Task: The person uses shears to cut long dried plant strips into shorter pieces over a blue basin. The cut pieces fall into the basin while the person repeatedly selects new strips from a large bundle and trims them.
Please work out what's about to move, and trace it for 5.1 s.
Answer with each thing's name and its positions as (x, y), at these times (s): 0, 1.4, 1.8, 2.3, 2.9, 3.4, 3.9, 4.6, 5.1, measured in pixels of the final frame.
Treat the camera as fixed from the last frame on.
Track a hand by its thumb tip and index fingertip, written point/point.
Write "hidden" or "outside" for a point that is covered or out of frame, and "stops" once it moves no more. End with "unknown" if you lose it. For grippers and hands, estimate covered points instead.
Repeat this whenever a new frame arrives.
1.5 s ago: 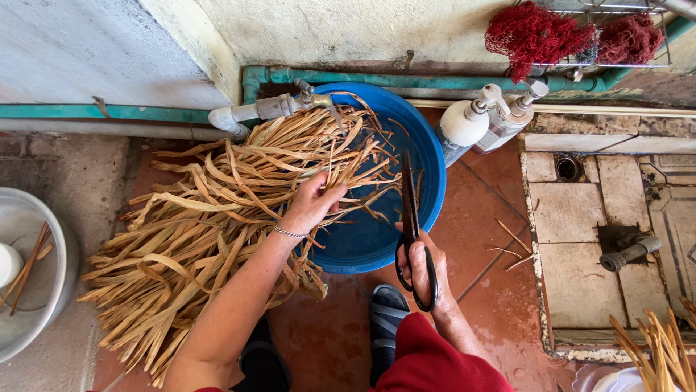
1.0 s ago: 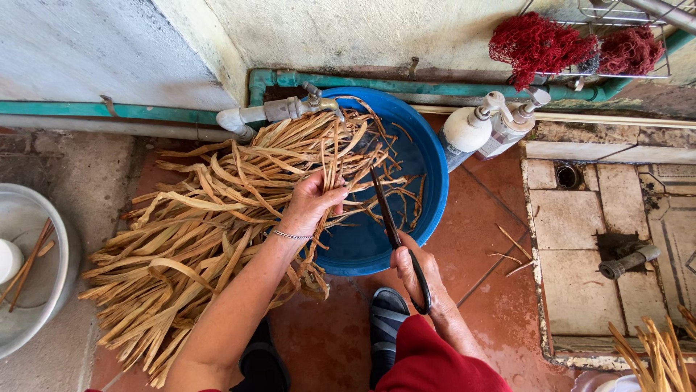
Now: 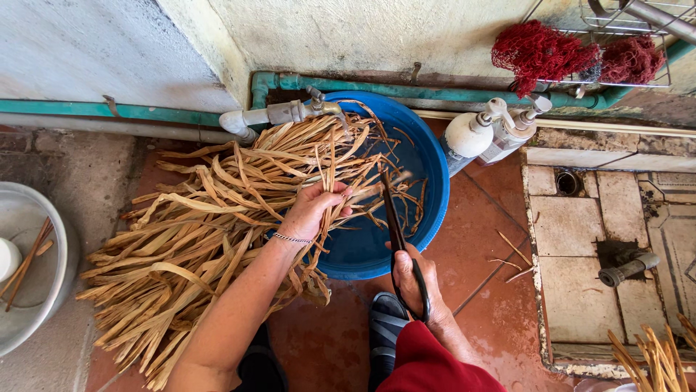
black metal shears: (399, 244) (393, 245) (411, 244) (392, 245) (428, 240) (435, 245) (426, 244) (395, 258) (407, 249)
bundle of long dried plant strips: (223, 231) (224, 231) (224, 230) (223, 230) (223, 222) (227, 225) (226, 222) (224, 225) (230, 218)
left hand: (339, 196)/(347, 188) (353, 204)/(353, 203) (341, 194)/(341, 188) (344, 199)/(345, 192) (341, 208)/(342, 180) (363, 224)/(363, 220) (357, 199)/(352, 199) (346, 195)/(344, 192) (361, 210)/(358, 199)
right hand: (400, 251)/(391, 244) (388, 253)/(387, 241) (423, 255)/(399, 238) (402, 249)/(383, 240) (442, 240)/(410, 237) (449, 244)/(418, 239) (438, 246)/(411, 243) (393, 268)/(394, 247) (408, 247)/(396, 248)

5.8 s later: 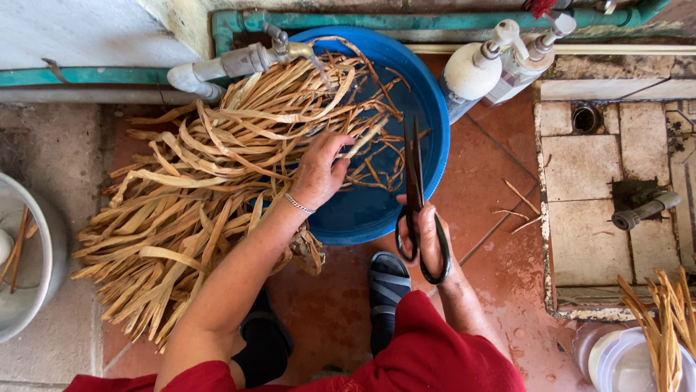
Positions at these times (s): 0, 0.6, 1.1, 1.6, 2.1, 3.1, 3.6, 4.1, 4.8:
black metal shears: (416, 205) (413, 204) (410, 231) (392, 234) (389, 231) (409, 225) (380, 236) (385, 231) (415, 222)
left hand: (344, 160)/(347, 145) (311, 220)/(306, 218) (356, 144)/(346, 152) (401, 158)/(391, 157) (390, 149)/(383, 116) (327, 185)/(322, 188) (359, 157)/(351, 156) (381, 158)/(373, 156) (317, 189)/(317, 191)
right hand: (432, 209)/(402, 200) (427, 206)/(397, 200) (401, 247)/(403, 219) (383, 247)/(391, 220) (395, 241)/(392, 227) (413, 239)/(397, 228) (379, 258)/(385, 229) (379, 243)/(381, 229) (418, 227)/(405, 224)

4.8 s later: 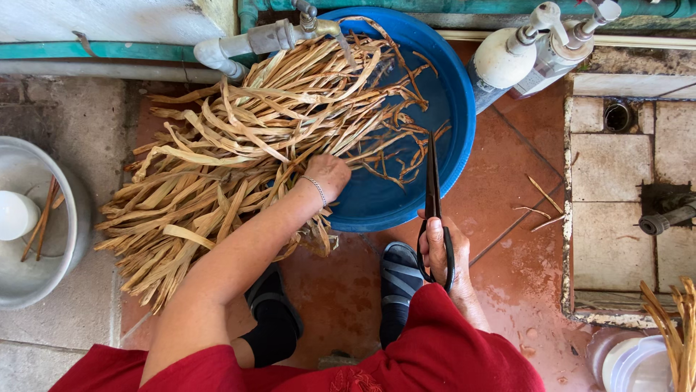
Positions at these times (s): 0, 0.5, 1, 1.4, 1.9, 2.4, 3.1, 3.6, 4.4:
black metal shears: (433, 213) (432, 213) (400, 220) (403, 217) (424, 213) (419, 207) (464, 199) (481, 257) (452, 242)
bundle of long dried plant strips: (234, 158) (234, 161) (231, 160) (233, 160) (232, 158) (231, 171) (229, 157) (253, 141) (253, 141)
clump of short plant trimmings: hidden hidden hidden hidden hidden (420, 127) (420, 127) (420, 127) (438, 147)
left hand: (333, 176)/(333, 178) (356, 155)/(357, 156) (390, 147)/(387, 147) (406, 148)/(399, 148) (332, 179)/(328, 178) (343, 158)/(347, 129) (343, 192)/(349, 176) (431, 89)/(410, 55) (424, 161)/(434, 147)
right hand: (436, 218)/(422, 215) (435, 222)/(420, 214) (394, 233)/(403, 213) (398, 220)/(396, 215) (426, 217)/(410, 218) (424, 211)/(408, 221) (465, 210)/(474, 240) (467, 270)/(482, 262) (441, 258)/(456, 245)

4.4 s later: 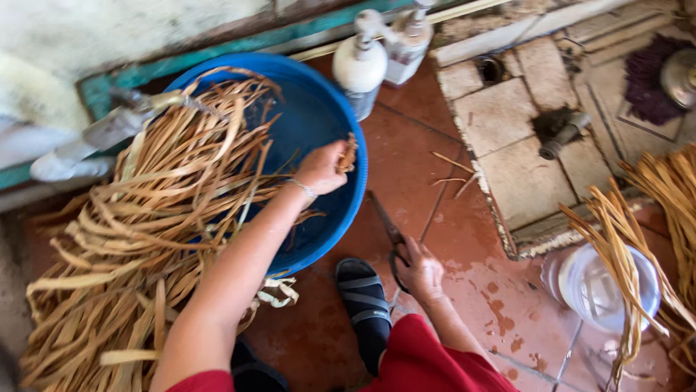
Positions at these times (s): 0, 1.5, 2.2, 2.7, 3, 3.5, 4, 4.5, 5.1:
bundle of long dried plant strips: (152, 223) (152, 223) (146, 247) (122, 255) (130, 260) (138, 264) (140, 258) (146, 258) (149, 261)
clump of short plant trimmings: (347, 156) (438, 166) stops
left hand: (343, 171)/(347, 155) (289, 165)/(288, 158) (244, 188)/(241, 186) (265, 211)/(264, 205) (295, 245)/(295, 235) (297, 253)/(295, 235) (281, 237)/(288, 227) (268, 217)/(269, 214) (253, 205)/(250, 194)
right hand: (395, 252)/(402, 235) (440, 202)/(482, 178) (367, 184)/(364, 171) (353, 155)/(345, 140) (317, 137)/(308, 136) (304, 155)/(306, 157) (325, 200)/(319, 197) (329, 131)/(328, 130) (324, 182)/(315, 176)

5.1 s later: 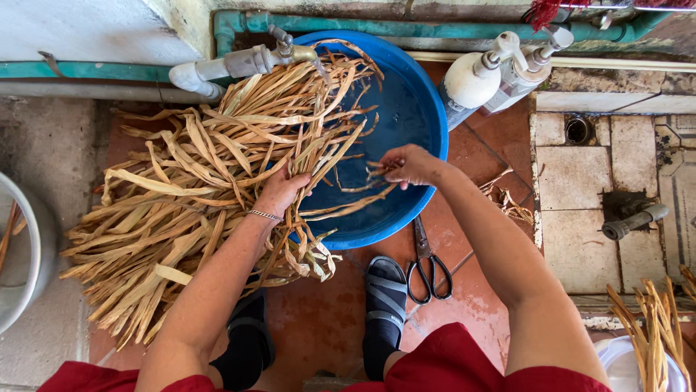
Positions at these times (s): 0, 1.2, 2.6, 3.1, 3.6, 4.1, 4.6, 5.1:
black metal shears: (424, 255) (424, 255) (422, 255) (422, 257) (424, 258) (428, 262) (465, 241) (394, 210)
small grey tap handle: (281, 36) (281, 36) (269, 24) (278, 37) stops
left hand: (310, 175)/(309, 165) (316, 189)/(314, 168) (286, 57)/(295, 49) (323, 79)/(320, 76) (369, 153)/(360, 154) (461, 209)/(477, 168) (339, 187)/(346, 163) (344, 174)/(341, 177)
right hand: (382, 179)/(375, 170) (416, 180)/(417, 176) (421, 261)/(432, 252) (417, 273)/(437, 255) (423, 278)/(438, 256) (413, 270)/(438, 253) (452, 250)/(456, 241) (417, 205)/(377, 214)

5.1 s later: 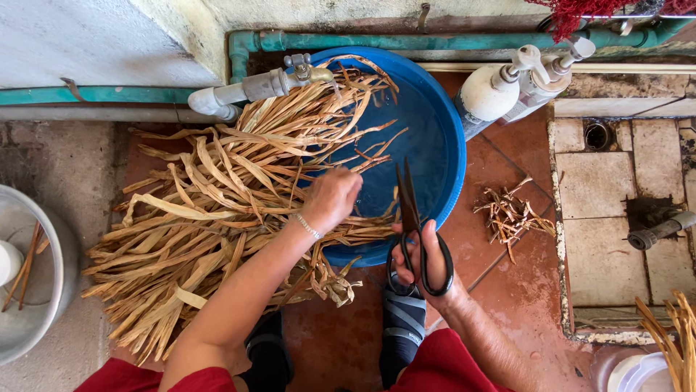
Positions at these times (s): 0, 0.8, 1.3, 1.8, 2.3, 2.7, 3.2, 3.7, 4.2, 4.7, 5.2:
black metal shears: (412, 226) (403, 238) (409, 233) (425, 233) (431, 238) (464, 243) (487, 252) (505, 255) (456, 252) (459, 252) (445, 252)
left hand: (358, 187)/(355, 190) (363, 186)/(367, 183) (357, 191)/(356, 188) (364, 200)/(357, 203) (381, 152)/(376, 153) (399, 181)/(399, 176) (417, 173)/(409, 171) (412, 195)/(400, 191) (411, 182)/(412, 183) (410, 191)/(407, 173) (418, 207)/(409, 194)
right hand: (435, 220)/(393, 229) (407, 243)/(392, 240) (419, 236)/(398, 229) (432, 236)/(409, 234) (444, 242)/(419, 235) (479, 253)/(445, 233) (498, 272)/(466, 241) (507, 280)/(484, 240) (448, 262)/(455, 240) (447, 263)/(461, 238) (430, 264)/(449, 240)

